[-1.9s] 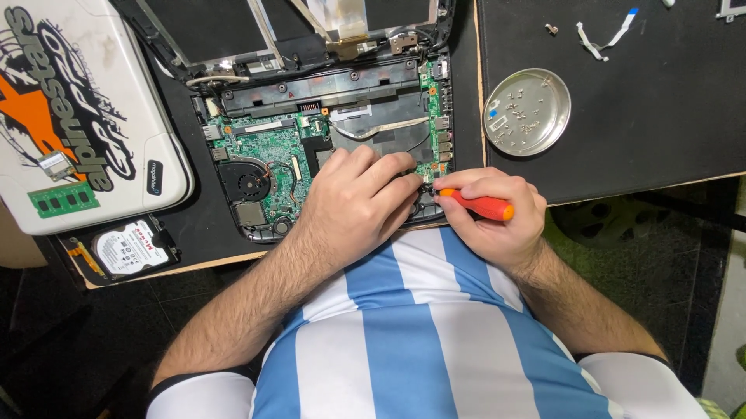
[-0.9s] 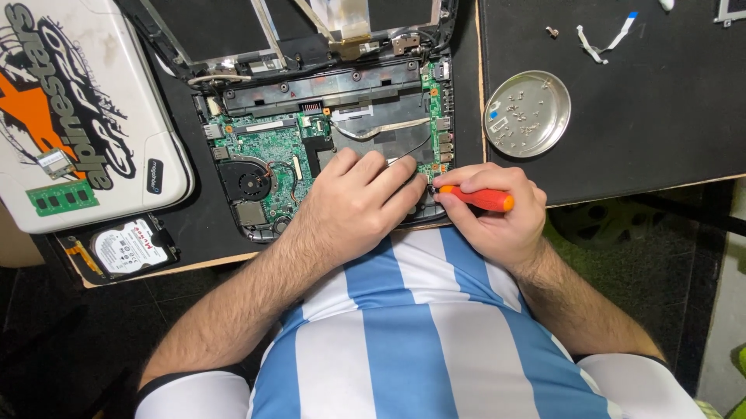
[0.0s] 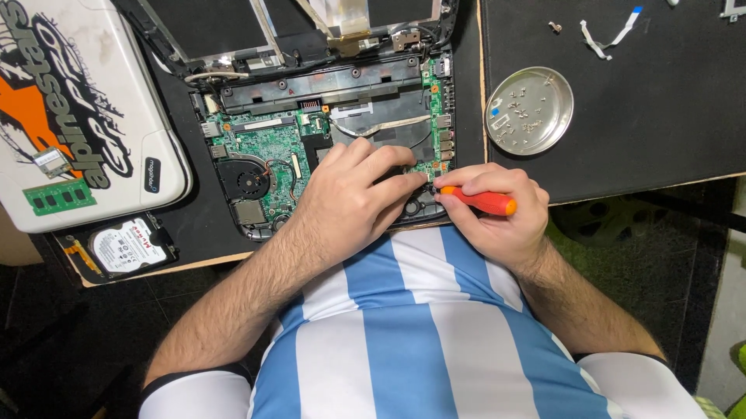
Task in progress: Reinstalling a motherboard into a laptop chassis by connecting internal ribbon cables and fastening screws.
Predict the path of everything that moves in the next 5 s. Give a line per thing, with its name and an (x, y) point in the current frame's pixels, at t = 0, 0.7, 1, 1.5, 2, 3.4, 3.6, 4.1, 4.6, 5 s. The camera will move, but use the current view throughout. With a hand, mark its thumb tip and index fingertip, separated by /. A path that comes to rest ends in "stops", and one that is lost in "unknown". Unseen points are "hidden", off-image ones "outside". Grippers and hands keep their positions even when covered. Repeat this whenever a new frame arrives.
red and orange screwdriver: (474, 199) (477, 208) (474, 215) (470, 219) (468, 220) (486, 196) (487, 195) (484, 175) (475, 161) (468, 158)
left hand: (410, 183)/(420, 176) (410, 182)/(418, 178) (409, 182)/(417, 179) (409, 180)/(417, 177) (408, 182)/(421, 174) (272, 247)/(256, 247) (264, 243)/(249, 247) (295, 243)/(262, 248) (295, 245)/(268, 240) (298, 223)/(289, 228)
right hand: (442, 192)/(467, 191) (441, 195)/(467, 200) (436, 200)/(465, 207) (434, 202)/(462, 212) (435, 203)/(460, 213) (461, 207)/(482, 199) (457, 198)/(478, 198) (480, 190)/(481, 193) (481, 195)/(492, 191) (610, 65)/(617, 60)

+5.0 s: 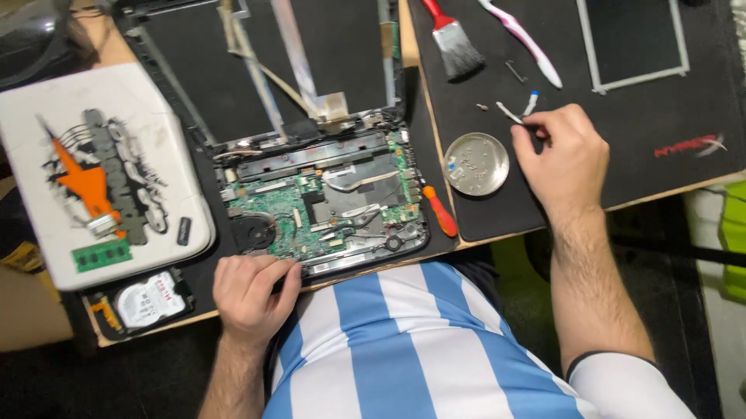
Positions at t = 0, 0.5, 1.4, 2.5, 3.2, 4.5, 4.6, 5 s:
short white ribbon cable: (509, 114) (511, 125) (354, 240) (331, 232) (326, 240) stops
left hand: (298, 260)/(290, 265) (288, 266)/(286, 275) (320, 255)/(321, 253) (313, 256)/(314, 254) (303, 257)/(302, 255) (321, 257)/(319, 256) stops
right hand: (522, 126)/(525, 122) (512, 139)/(509, 146) (394, 226)/(390, 229) (355, 228)/(354, 226) (350, 224)/(338, 223) (344, 236)/(340, 235) stops

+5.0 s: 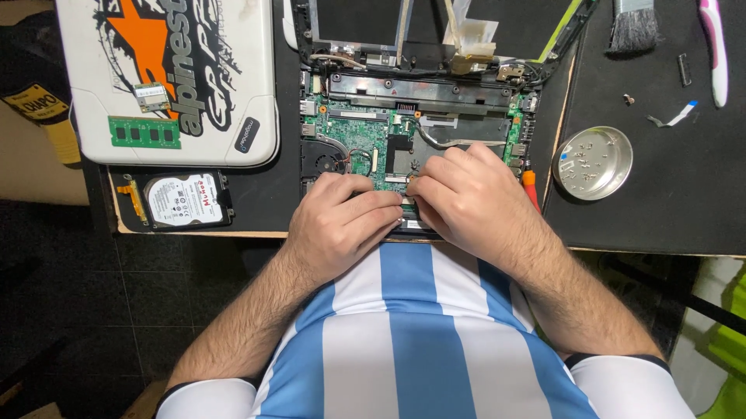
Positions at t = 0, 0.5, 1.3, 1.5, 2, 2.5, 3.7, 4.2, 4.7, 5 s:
short white ribbon cable: (408, 199) (408, 199) (405, 204) (406, 202) (406, 204) hidden (437, 206) (419, 200) (413, 204) (418, 227)
left hand: (401, 213)/(399, 211) (402, 215)/(398, 213) (403, 212)/(399, 211) (403, 213)/(400, 211) (406, 212)/(401, 211) (403, 214)/(396, 214) (401, 215)/(398, 215) (401, 214)/(400, 213) (399, 214)/(397, 215) (406, 222)/(407, 226)
right hand: (420, 195)/(423, 194) (420, 194)/(422, 194) (412, 198)/(415, 195) (414, 198)/(415, 194) (412, 200)/(416, 197) (419, 200)/(424, 204) (492, 171)/(486, 166) (439, 188)/(438, 183) (437, 185)/(443, 182) (432, 206)/(421, 195)

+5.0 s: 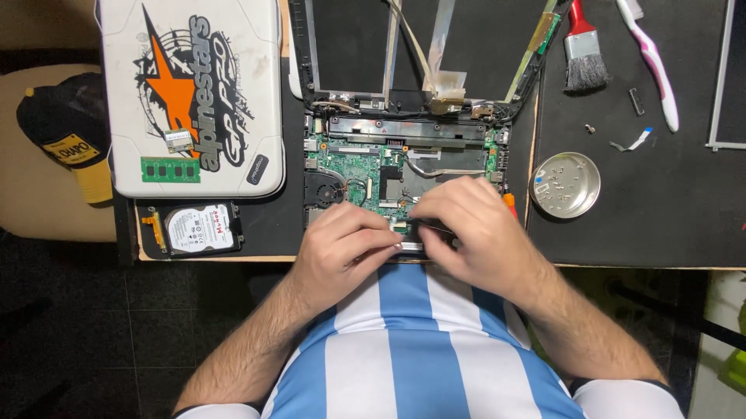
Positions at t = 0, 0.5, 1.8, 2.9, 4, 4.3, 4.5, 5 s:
short white ribbon cable: (409, 244) (413, 237) (426, 246) (427, 264) (442, 241) (440, 248) (443, 246) (429, 251)
left hand: (397, 240)/(399, 243) (415, 237)/(416, 229) (417, 247)/(417, 237) (425, 264)/(430, 267) (426, 254)/(428, 254) (430, 266)/(430, 259) (426, 258)/(429, 259) (420, 252)/(425, 259)
right hand: (421, 225)/(410, 215) (421, 242)/(432, 231) (424, 250)/(453, 238) (428, 270)/(430, 265) (460, 232)/(466, 232) (456, 237)/(461, 239) (458, 239)/(461, 240) (440, 248)/(437, 255)

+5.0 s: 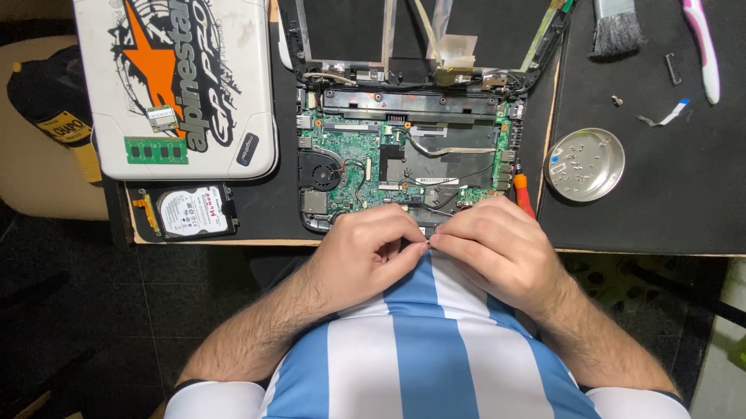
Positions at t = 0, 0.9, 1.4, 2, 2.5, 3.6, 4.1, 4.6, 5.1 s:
short white ribbon cable: (428, 241) (441, 235) (443, 240) (424, 234) (423, 235) (422, 194) stops
left hand: (419, 240)/(424, 249) (417, 242)/(425, 230) (422, 239)/(428, 238) (420, 234)/(418, 243) (418, 236)/(414, 242) (418, 214)/(408, 201) stops
right hand: (439, 239)/(436, 246) (445, 227)/(442, 237) (444, 230)/(441, 237) (431, 232)/(430, 238) (434, 230)/(429, 236) (434, 191)/(432, 192) (434, 191)/(432, 192) (434, 190)/(432, 193) (429, 187)/(430, 193)

